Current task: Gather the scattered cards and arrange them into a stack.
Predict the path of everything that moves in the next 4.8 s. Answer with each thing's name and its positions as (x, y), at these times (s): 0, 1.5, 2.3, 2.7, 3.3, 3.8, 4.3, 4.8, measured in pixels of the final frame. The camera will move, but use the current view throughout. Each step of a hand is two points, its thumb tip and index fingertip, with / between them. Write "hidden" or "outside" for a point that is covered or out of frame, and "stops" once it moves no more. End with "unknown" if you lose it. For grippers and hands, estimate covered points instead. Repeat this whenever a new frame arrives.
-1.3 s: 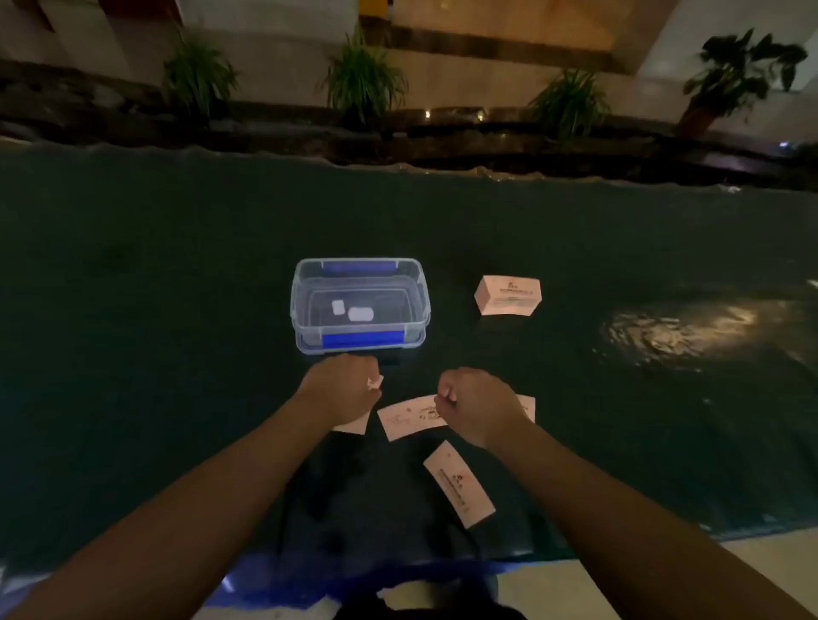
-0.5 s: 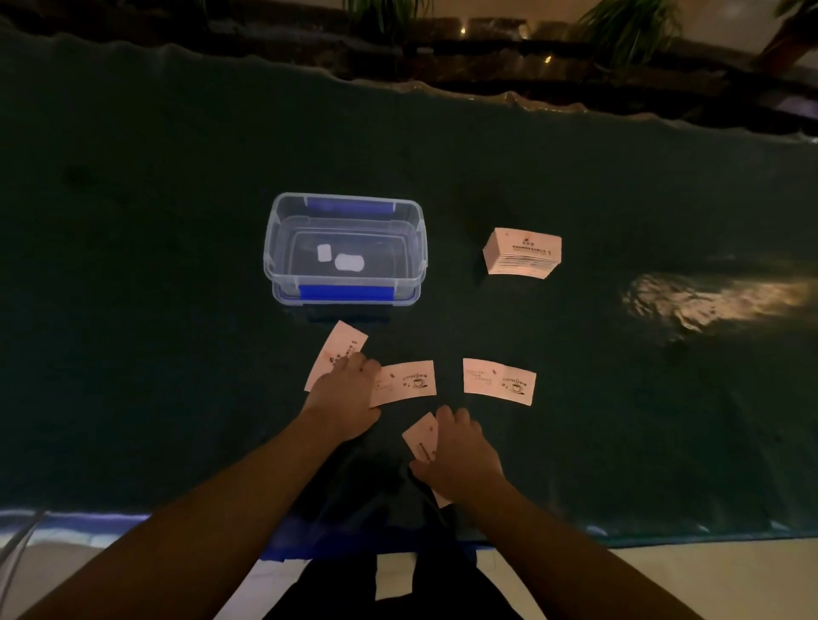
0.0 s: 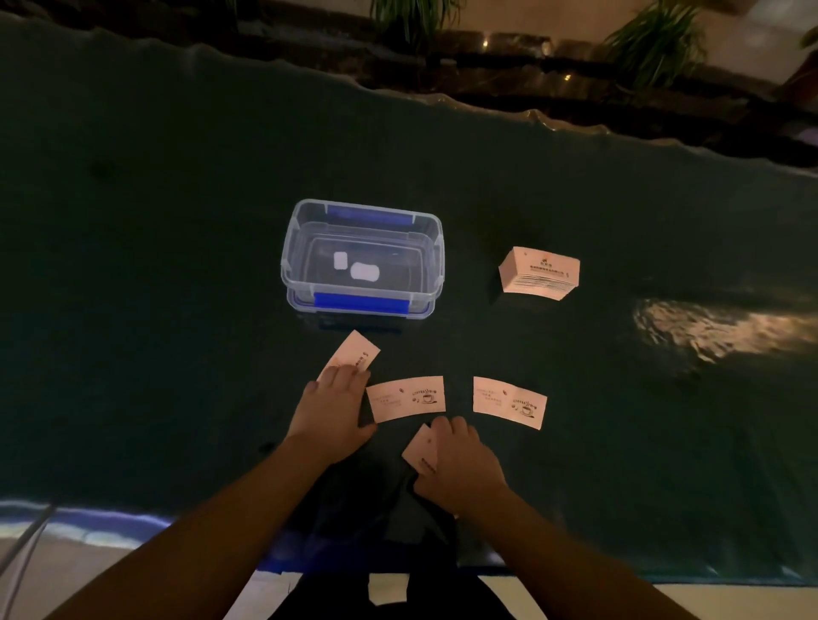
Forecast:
pink printed card: (346, 363) (350, 367) (407, 386) (418, 395) (412, 401) (412, 401) hidden hidden
pink printed card: (433, 460) (405, 397) (419, 406) (419, 406) (419, 406) hidden hidden hidden
pink printed card: (510, 401) (510, 401) (513, 403) (506, 401) (499, 404) (440, 391) (408, 394) (414, 395)
left hand: (376, 424)/(365, 365) (356, 406)/(333, 354) (395, 420)/(395, 366) (407, 430)/(405, 373) (387, 437)/(365, 361) (383, 439)/(360, 364) (381, 436)/(358, 363) (397, 412)/(361, 364)
right hand: (412, 479)/(431, 419) (424, 426)/(417, 371) (458, 422)/(464, 368) (512, 432)/(515, 375) (494, 434)/(516, 388) (442, 421)/(447, 368) (413, 420)/(415, 367) (435, 404)/(455, 375)

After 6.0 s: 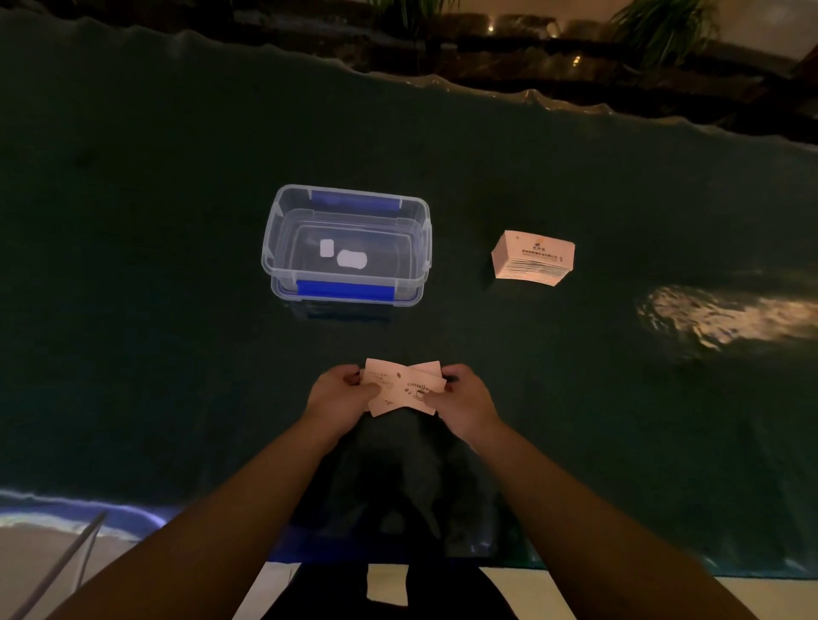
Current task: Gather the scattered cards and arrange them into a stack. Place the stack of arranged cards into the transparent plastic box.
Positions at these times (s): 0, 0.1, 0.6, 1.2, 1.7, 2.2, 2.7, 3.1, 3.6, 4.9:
pink printed card: (404, 387) (408, 385) (440, 375) (500, 336) (552, 288) (551, 249) (542, 239) (539, 243) stops
left hand: (377, 389)/(358, 368) (378, 387)/(362, 367) (409, 370)/(412, 360) (473, 325)/(465, 311) (525, 280)/(518, 268) (529, 241)/(516, 229) (521, 230)/(509, 222) (520, 233)/(503, 223) (536, 245)/(510, 204) (519, 265)/(516, 226)
right hand: (424, 398)/(436, 377) (426, 398)/(439, 376) (457, 387)/(473, 368) (518, 346)/(534, 328) (569, 302)/(584, 285) (570, 260)/(583, 247) (561, 251)/(571, 240) (560, 252)/(570, 244) (563, 243)/(584, 229) (563, 272)/(563, 239)

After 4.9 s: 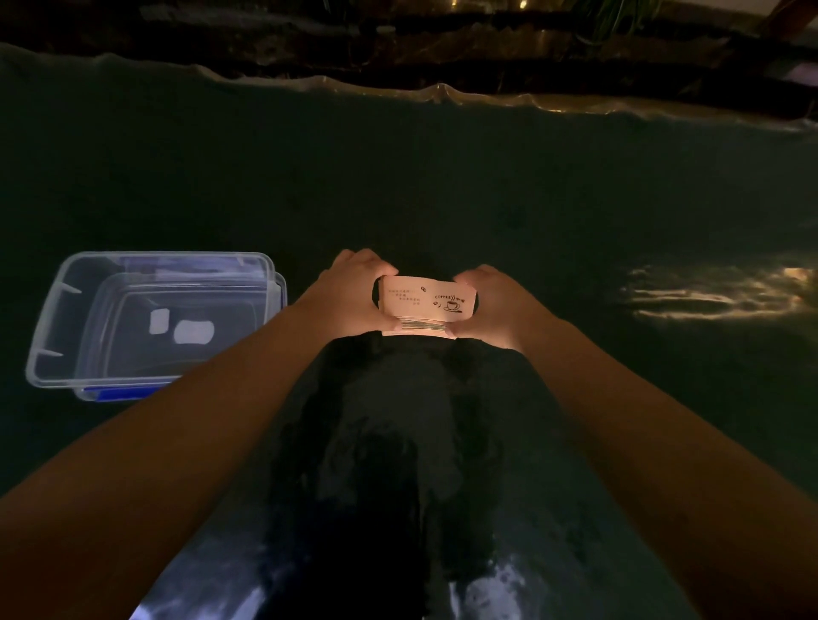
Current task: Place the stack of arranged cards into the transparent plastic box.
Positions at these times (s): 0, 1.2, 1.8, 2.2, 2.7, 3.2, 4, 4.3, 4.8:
left hand: (396, 327)/(395, 273) (392, 329)/(389, 274) (395, 328)/(390, 276) (402, 338)/(377, 260) (418, 353)/(391, 283) (420, 355)/(398, 284) (383, 271)/(359, 280) (377, 275)/(362, 289) (393, 287)/(389, 297)
right hand: (450, 332)/(454, 285) (453, 332)/(451, 276) (453, 331)/(448, 289) (454, 341)/(467, 270) (454, 353)/(467, 287) (453, 352)/(464, 288) (470, 285)/(469, 304) (467, 281)/(457, 305) (451, 294)/(447, 309)

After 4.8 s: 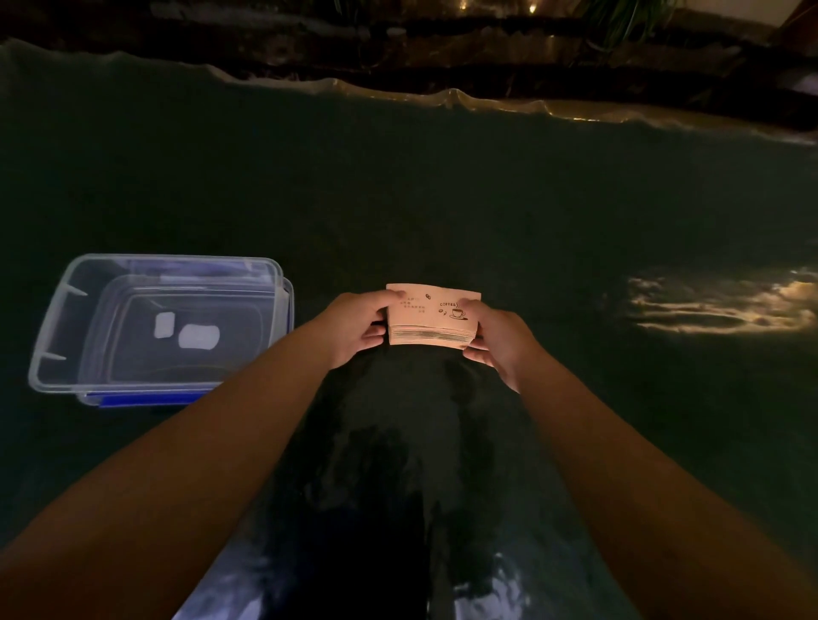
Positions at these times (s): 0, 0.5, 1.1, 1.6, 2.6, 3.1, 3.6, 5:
pink printed card: (433, 308) (431, 308) (432, 310) (419, 306) (126, 280) (160, 306) (161, 311) (76, 318)
thick stack of pink cards: (432, 316) (431, 316) (432, 317) (419, 315) (126, 292) (160, 315) (162, 316) (78, 331)
left hand: (402, 297)/(397, 306) (402, 303)/(396, 309) (401, 306)/(397, 311) (385, 305)/(380, 308) (76, 274)/(100, 275) (123, 294)/(137, 295) (121, 296)/(133, 305) (21, 310)/(26, 290)
right hand: (461, 305)/(456, 319) (460, 305)/(453, 316) (461, 307)/(454, 318) (452, 304)/(445, 313) (173, 275)/(181, 286) (202, 297)/(209, 303) (200, 304)/(209, 307) (131, 333)/(147, 332)

